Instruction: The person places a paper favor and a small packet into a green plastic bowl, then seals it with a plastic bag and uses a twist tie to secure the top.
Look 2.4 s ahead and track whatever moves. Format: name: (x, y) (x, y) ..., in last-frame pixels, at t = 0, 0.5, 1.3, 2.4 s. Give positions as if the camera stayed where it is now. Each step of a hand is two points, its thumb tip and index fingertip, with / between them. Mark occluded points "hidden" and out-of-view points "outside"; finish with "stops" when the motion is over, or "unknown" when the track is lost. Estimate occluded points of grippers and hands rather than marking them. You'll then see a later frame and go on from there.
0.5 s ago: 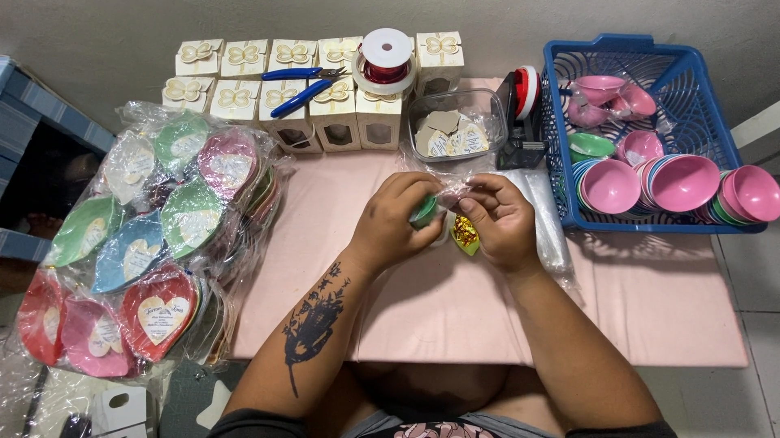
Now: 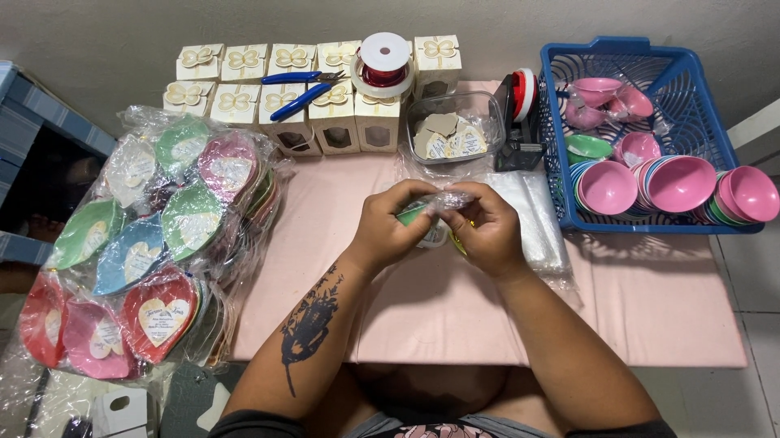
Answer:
left hand: (432, 212)/(437, 195) (441, 229)/(444, 217) (441, 232)/(447, 212) (427, 212)/(441, 187)
right hand: (443, 213)/(450, 191) (454, 216)/(444, 206) (444, 226)/(441, 205) (452, 209)/(464, 183)

